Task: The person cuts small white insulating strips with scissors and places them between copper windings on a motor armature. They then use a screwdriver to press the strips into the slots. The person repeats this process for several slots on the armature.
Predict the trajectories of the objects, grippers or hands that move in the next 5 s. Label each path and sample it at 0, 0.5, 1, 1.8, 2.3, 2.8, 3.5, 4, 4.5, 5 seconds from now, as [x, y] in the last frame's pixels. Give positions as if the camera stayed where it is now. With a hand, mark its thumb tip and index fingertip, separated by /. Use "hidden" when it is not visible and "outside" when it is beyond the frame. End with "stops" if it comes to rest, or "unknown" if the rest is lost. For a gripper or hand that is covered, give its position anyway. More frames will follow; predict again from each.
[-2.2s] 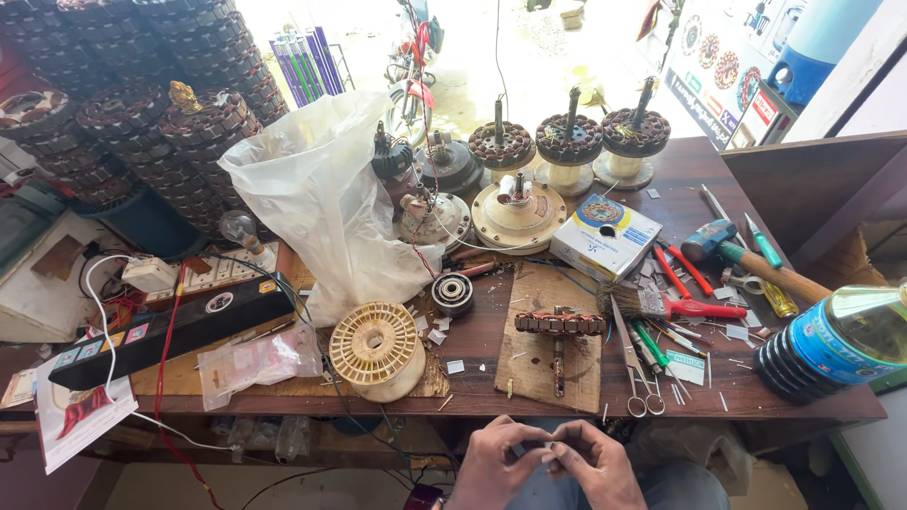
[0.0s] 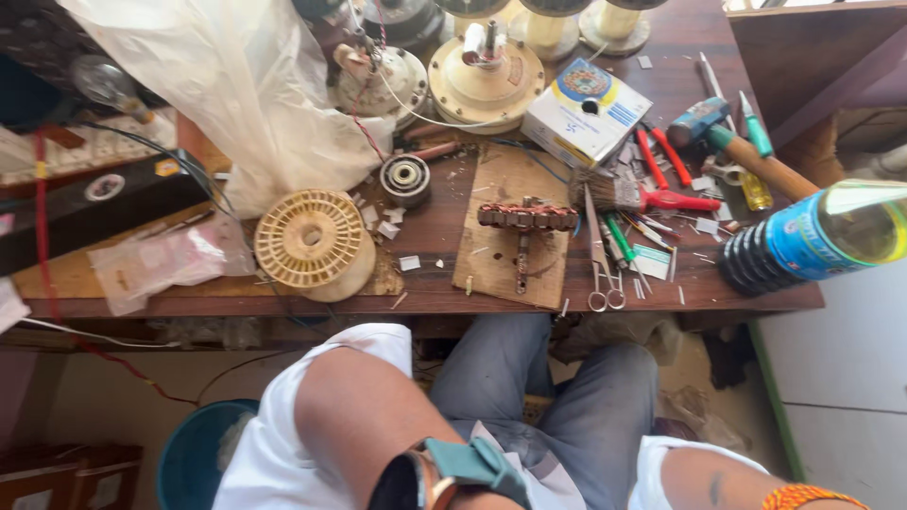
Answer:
small white insulating strip: hidden hidden [624, 386] [645, 311] [554, 249] [552, 255] [565, 237] stops
right hand: outside outside [638, 385]/[644, 372] [650, 314]/[653, 311] [563, 245]/[569, 246] [555, 254]/[567, 253] [568, 241]/[577, 240] [568, 237]/[570, 231] stops

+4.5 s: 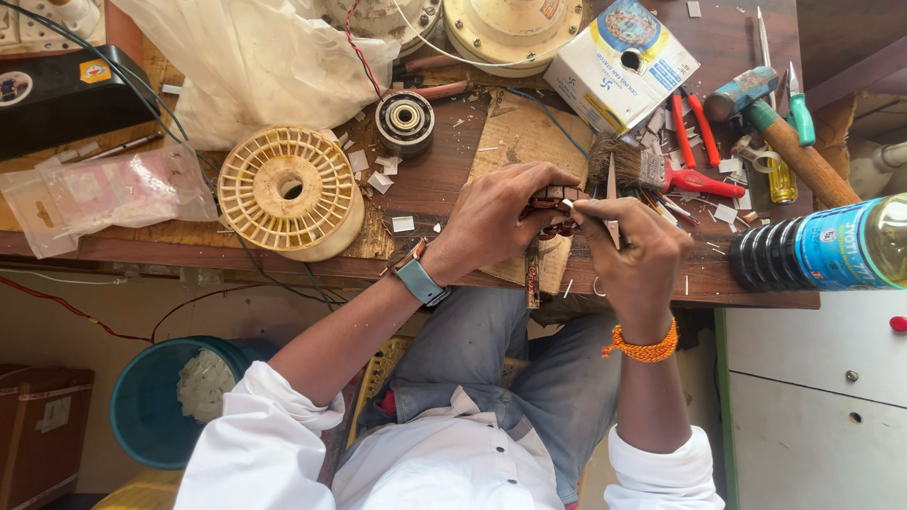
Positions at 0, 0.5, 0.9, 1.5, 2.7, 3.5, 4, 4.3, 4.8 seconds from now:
copper-wound motor armature: [547, 203] [541, 207] [547, 207] [561, 197] [540, 236] [534, 248] stops
small white insulating strip: [568, 204] [568, 210] [567, 214] [574, 198] [558, 247] [543, 260] [539, 271] [542, 276] [544, 268]
left hand: [562, 217]/[572, 182] [560, 211]/[573, 178] [560, 225]/[570, 192] [568, 211]/[573, 186] [553, 263]/[551, 208] [547, 267]/[530, 230] [541, 281]/[527, 232] [541, 289]/[524, 252] [546, 284]/[527, 248]
right hand: [580, 208]/[584, 200] [578, 212]/[583, 201] [576, 222]/[582, 208] [589, 221]/[579, 195] [552, 252]/[571, 211] [539, 265]/[553, 229] [536, 280]/[560, 237] [539, 279]/[553, 246] [546, 271]/[552, 244]

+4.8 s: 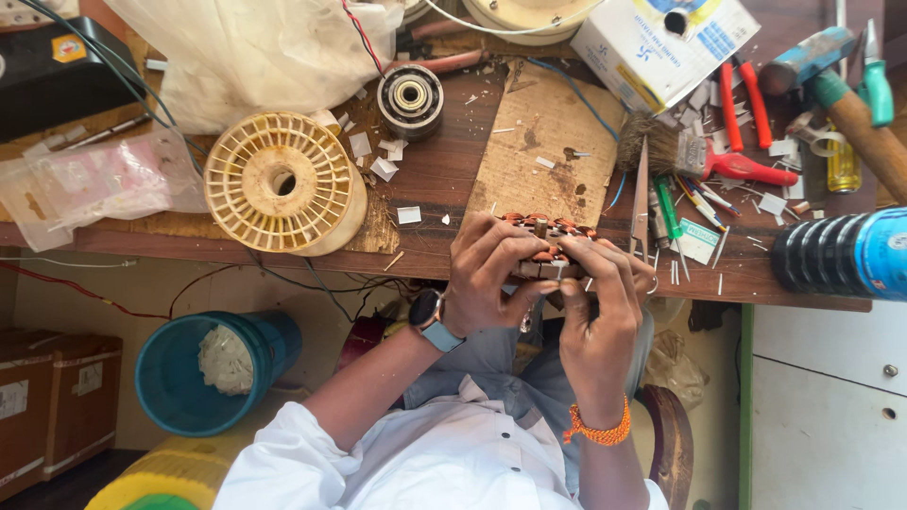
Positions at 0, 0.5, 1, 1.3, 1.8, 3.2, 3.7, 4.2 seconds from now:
copper-wound motor armature: [546, 248] [571, 229] [563, 191] stops
steel scissors: [641, 215] [641, 215] [641, 215] [641, 215] [641, 215] [576, 420] [564, 415] [575, 388]
small white insulating strip: [560, 268] [571, 240] [583, 211] stops
small white insulating strip: [410, 215] [410, 215] [410, 215] [406, 212] [413, 280] [541, 346] [540, 337] [545, 324]
left hand: [561, 283]/[541, 243] [561, 260]/[590, 225] [526, 215]/[513, 153] [438, 249]/[411, 206] [410, 282]/[409, 273] [540, 339]/[539, 336] [537, 328]/[538, 323] [542, 315]/[541, 314]
right hand: [561, 272]/[569, 241] [674, 291]/[677, 266] [664, 303]/[658, 294] [668, 287]/[662, 278] [622, 272]/[656, 261] [551, 477]/[526, 404] [541, 484]/[510, 399] [551, 466]/[521, 391]

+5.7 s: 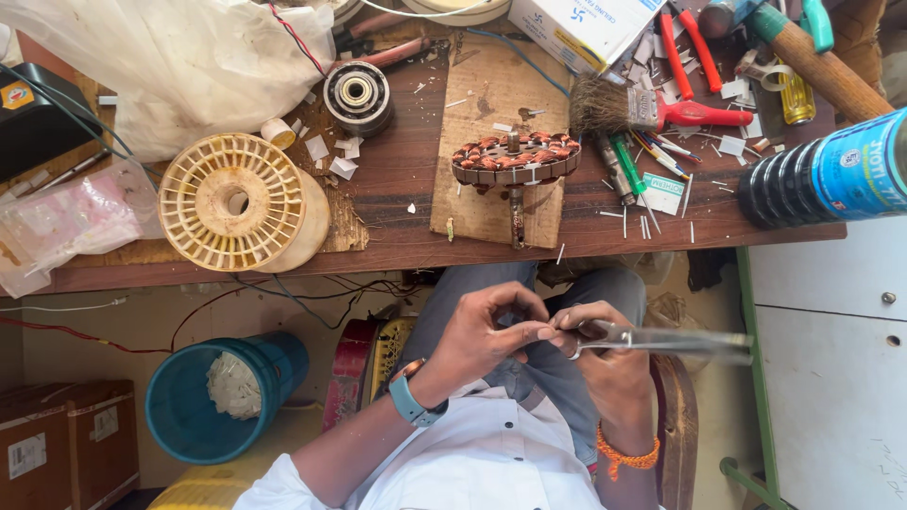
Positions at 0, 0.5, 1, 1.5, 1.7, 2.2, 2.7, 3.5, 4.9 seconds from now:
steel scissors: [633, 339] [653, 317] [528, 336] [523, 331] [521, 333] [521, 327] [533, 319] [522, 332] [692, 145]
small white insulating strip: [554, 330] [537, 303] [518, 273] [504, 269] [502, 269] [500, 267] [505, 259] [505, 259] [465, 291]
left hand: [552, 329]/[550, 316] [556, 326]/[565, 306] [514, 266]/[519, 260] [501, 259]/[505, 258] [499, 258]/[501, 260] [496, 253]/[498, 258] [500, 245]/[505, 249] [493, 261]/[494, 250] [459, 297]/[456, 292]
right hand: [553, 338]/[567, 322] [558, 318]/[578, 305] [519, 420]/[493, 352] [523, 422]/[494, 359] [520, 425]/[492, 360] [521, 419]/[494, 358] [517, 395]/[510, 366] [515, 416]/[499, 362] [716, 197]/[709, 164]

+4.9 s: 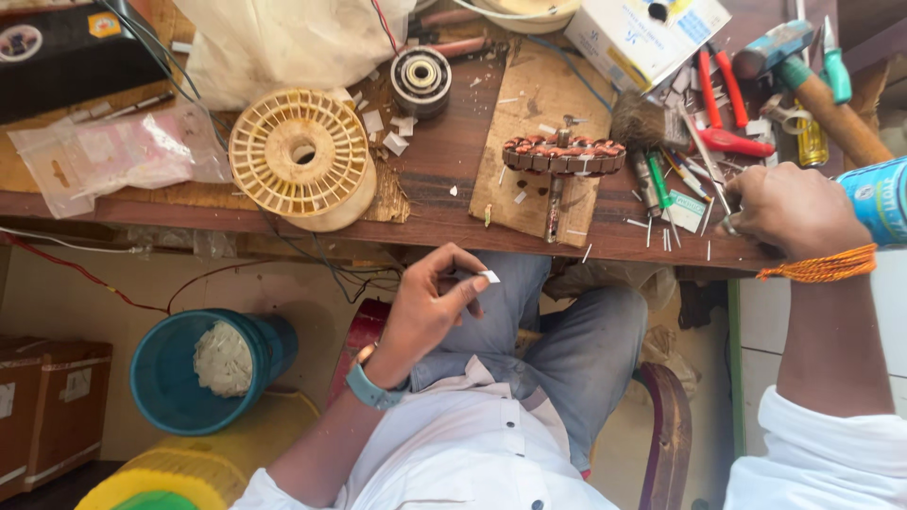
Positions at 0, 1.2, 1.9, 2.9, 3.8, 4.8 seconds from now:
steel scissors: [713, 173] [689, 178] stops
small white insulating strip: [489, 278] [546, 308] [570, 293] [562, 306] [573, 306] [607, 309]
left hand: [484, 282]/[480, 277] [542, 307]/[543, 305] [566, 298]/[570, 280] [557, 306]/[556, 304] [563, 321]/[576, 294] [591, 277]/[609, 232]
right hand: [726, 227]/[722, 196] [550, 312]/[558, 306] [584, 297]/[582, 288] [560, 312]/[570, 307] [577, 305]/[586, 302] [615, 316]/[605, 313]

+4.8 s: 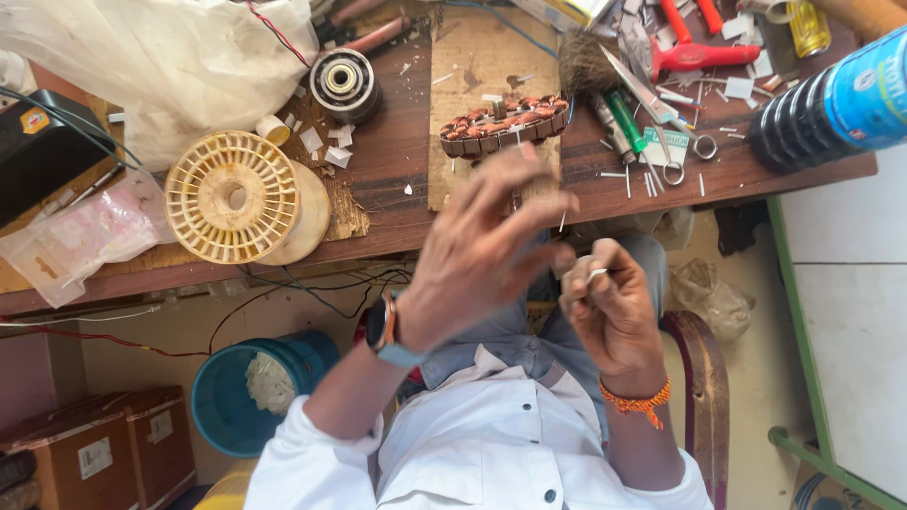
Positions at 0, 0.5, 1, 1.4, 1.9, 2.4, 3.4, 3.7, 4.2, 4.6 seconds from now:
copper-wound motor armature: [505, 127] [501, 133] [502, 133] [514, 144] [523, 147] [525, 139] [529, 145] [536, 143] [551, 139] [560, 139]
small white insulating strip: [597, 273] [637, 240] [585, 212] [549, 193] [573, 159] [562, 152] [553, 157] [551, 154] [568, 151] hidden
left hand: [561, 249]/[562, 200] [485, 164]/[496, 97] [496, 158]/[494, 94] [529, 174]/[549, 118] [543, 167]/[566, 118] [539, 164]/[563, 114] [546, 166]/[558, 118] [549, 160]/[553, 112] [564, 157]/[566, 118] [561, 154]/[554, 127]
right hand: [606, 279]/[597, 277] [638, 240]/[646, 235] [534, 183]/[541, 189] [547, 182]/[563, 189] [577, 154]/[587, 159] [566, 151]/[570, 156] [559, 162]/[568, 159] [561, 161]/[557, 156] [581, 162]/[570, 153] [570, 150]/[569, 148]

